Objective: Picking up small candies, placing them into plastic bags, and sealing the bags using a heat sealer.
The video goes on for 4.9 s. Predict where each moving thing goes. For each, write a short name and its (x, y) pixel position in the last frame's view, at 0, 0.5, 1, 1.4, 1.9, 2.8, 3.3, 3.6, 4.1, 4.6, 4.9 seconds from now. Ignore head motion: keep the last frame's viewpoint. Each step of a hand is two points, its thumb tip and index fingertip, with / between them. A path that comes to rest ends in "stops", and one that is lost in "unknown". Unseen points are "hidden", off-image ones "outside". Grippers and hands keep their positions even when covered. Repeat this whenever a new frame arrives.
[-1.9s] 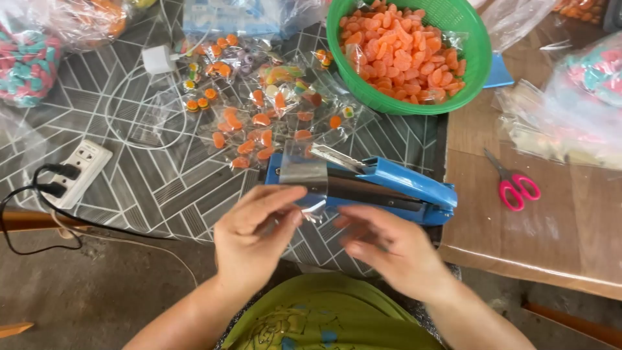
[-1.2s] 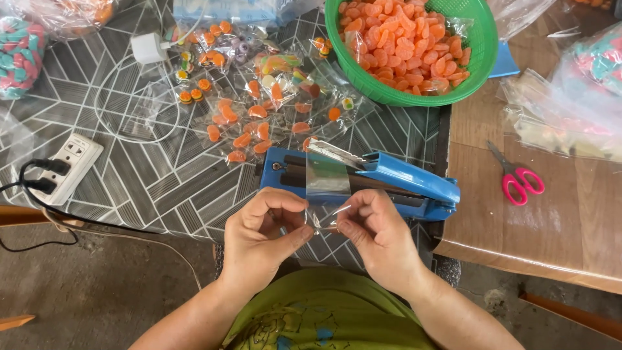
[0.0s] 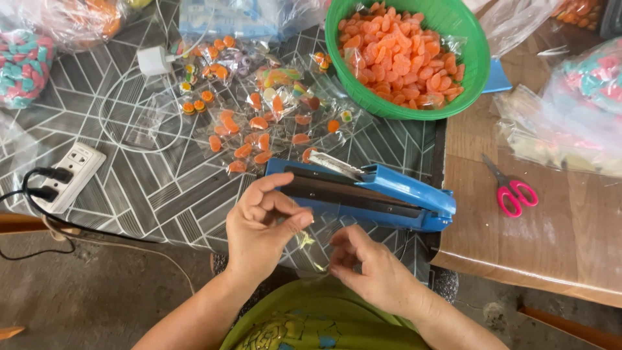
small clear plastic bag: (316, 240) (311, 248) (306, 232) (305, 216) (303, 225) (310, 234) (331, 229) (321, 228) (325, 213) (339, 217) (354, 201)
orange gummy candy: hidden hidden hidden hidden (395, 110) (311, 231) (327, 247) (321, 259) (321, 243) (343, 226) (355, 216)
left hand: (306, 216)/(288, 178) (302, 223)/(306, 229) (293, 223)/(289, 236) (284, 197)/(290, 207) (286, 209)/(304, 215) (300, 226)/(314, 206) (323, 260)/(331, 243) (327, 269)/(329, 255) (322, 234)/(325, 236) (344, 228)/(351, 228) (353, 224)/(358, 223)
right hand: (333, 269)/(335, 249) (337, 280)/(339, 233) (393, 69)/(397, 52) (423, 67)/(431, 62) (407, 106)/(411, 96) (311, 244)/(314, 217) (349, 213)/(347, 214) (324, 253)/(334, 184) (347, 227)/(364, 202) (330, 272)/(338, 195) (442, 272)/(417, 211)

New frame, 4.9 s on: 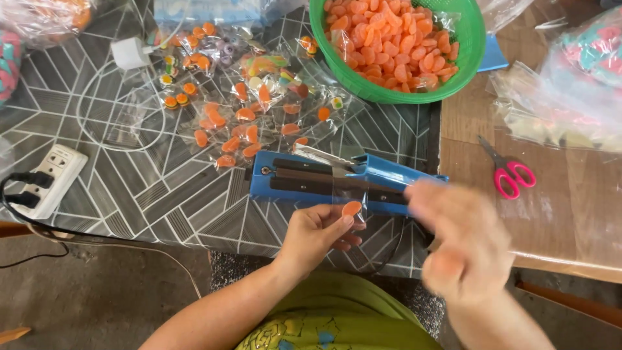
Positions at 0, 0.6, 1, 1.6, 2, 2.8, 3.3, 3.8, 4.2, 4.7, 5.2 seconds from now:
small clear plastic bag: (350, 192) (359, 202) (360, 205) (362, 209) (358, 207) (360, 199) (359, 194) (355, 192) (361, 197) (363, 206) (363, 206)
orange gummy candy: (352, 208) (360, 200) (361, 203) (364, 202) (361, 200) (362, 199) (361, 201) (357, 201) (364, 199) stops
left hand: (350, 216)/(355, 214) (363, 210)/(363, 208) (364, 209)/(364, 212) (366, 203)/(368, 219) (364, 200)/(365, 223) (365, 204)/(363, 211) (360, 204)/(367, 215) (356, 205)/(363, 215) (366, 204)/(367, 212) (369, 205)/(365, 224) (366, 203)/(365, 233)
right hand: (440, 268)/(414, 205) (348, 135)/(339, 108) (330, 138)/(334, 117) (335, 135)/(337, 126) (338, 134)/(339, 129) (363, 118)/(362, 117) (385, 218)/(373, 187) (386, 211)/(377, 199) (367, 123)/(355, 113) (343, 136)/(344, 125) (346, 145)/(341, 127)

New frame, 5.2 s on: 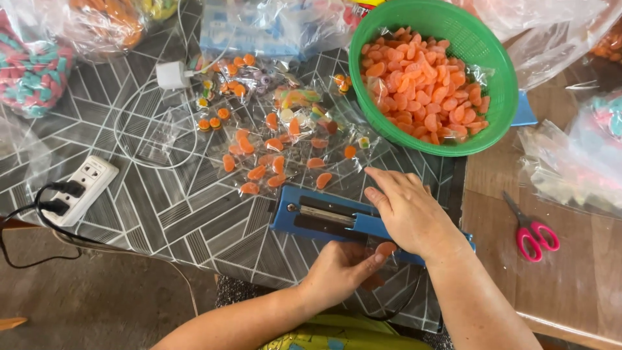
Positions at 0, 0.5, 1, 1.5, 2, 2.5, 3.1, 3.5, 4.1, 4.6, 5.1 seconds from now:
small clear plastic bag: (382, 254) (384, 254) (384, 252) (385, 241) (379, 242) (378, 240) (384, 243) (384, 241) (389, 246) (384, 250) (392, 245)
left hand: (386, 252)/(381, 281) (389, 255)/(381, 282) (387, 251)/(386, 270) (387, 260)/(383, 260) (386, 258)/(382, 262) (387, 259)/(383, 264) (385, 257)/(386, 269) (365, 246)/(359, 254) (374, 226)/(376, 222) (379, 232)/(378, 220) (377, 238)/(373, 199)
right hand: (371, 191)/(366, 170) (367, 193)/(366, 174) (370, 189)/(369, 176) (435, 275)/(439, 268) (403, 262)/(387, 234) (404, 266)/(388, 233) (420, 274)/(410, 238) (399, 259)/(375, 254) (387, 256)/(372, 258) (387, 253)/(375, 259) (396, 252)/(383, 261)

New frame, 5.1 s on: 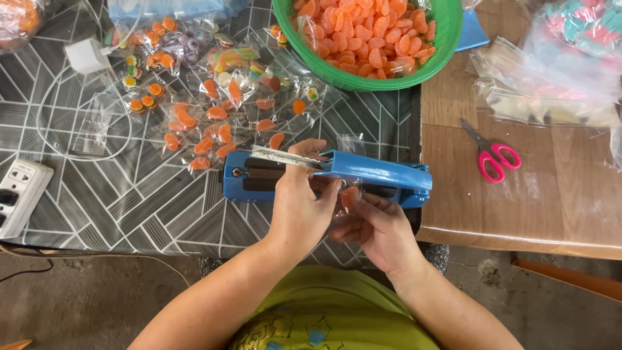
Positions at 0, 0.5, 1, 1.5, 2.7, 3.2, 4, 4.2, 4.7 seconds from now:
small clear plastic bag: (350, 190) (324, 199) (325, 207) (321, 205) (336, 206) stops
orange gummy candy: (350, 197) (326, 229) (324, 241) (322, 237) (336, 212) stops
left hand: (333, 186)/(321, 146) (310, 220)/(287, 178) (318, 235)/(304, 198) (310, 225)/(282, 186) (342, 220)/(344, 216) (343, 220)/(347, 215) (343, 218)/(347, 212) stops
right hand: (356, 196)/(345, 209) (339, 216)/(334, 203) (326, 233)/(328, 230) (332, 218)/(334, 221) (304, 140)/(312, 95) (301, 141)/(309, 102) (300, 142)/(307, 107) (302, 144)/(307, 112) (302, 144)/(306, 115)

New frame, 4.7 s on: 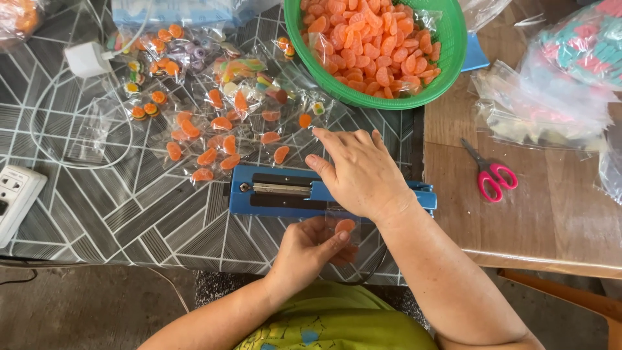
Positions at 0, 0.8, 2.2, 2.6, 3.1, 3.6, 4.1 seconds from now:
left hand: (349, 232)/(350, 228) (350, 232)/(349, 225) (348, 233)/(349, 227) (347, 233)/(353, 228) (342, 244)/(343, 233) (319, 202)/(320, 223) (335, 187)/(330, 189)
right hand: (311, 160)/(315, 130) (337, 145)/(339, 126) (383, 228)/(360, 195) (382, 233)/(361, 196) (358, 242)/(339, 239) (357, 223)/(340, 224) (350, 222)/(336, 233)

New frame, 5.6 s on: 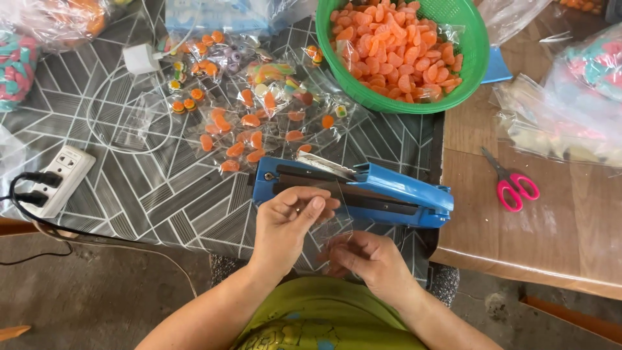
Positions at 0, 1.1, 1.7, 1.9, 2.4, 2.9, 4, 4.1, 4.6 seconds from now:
small clear plastic bag: (333, 224) (336, 226) (341, 240) (337, 239) (339, 241) (349, 237) (347, 217) (349, 204) (348, 213)
orange gummy candy: hidden hidden (344, 236) (340, 231) (346, 243) (345, 239) (349, 214) (348, 214) hidden
left hand: (321, 202)/(328, 195) (345, 231)/(332, 226) (349, 241)/(337, 233) (350, 245)/(338, 234) (343, 266)/(352, 234) (351, 245)/(354, 239) (351, 220)/(353, 220) (353, 219)/(352, 223) (352, 227)/(354, 228)
right hand: (334, 251)/(326, 251) (407, 95)/(405, 82) (358, 235)/(347, 237) (355, 230)/(350, 238) (353, 238)/(352, 239) (357, 237)/(355, 205) (369, 234)/(371, 227) (340, 259)/(340, 221) (327, 260)/(338, 181)

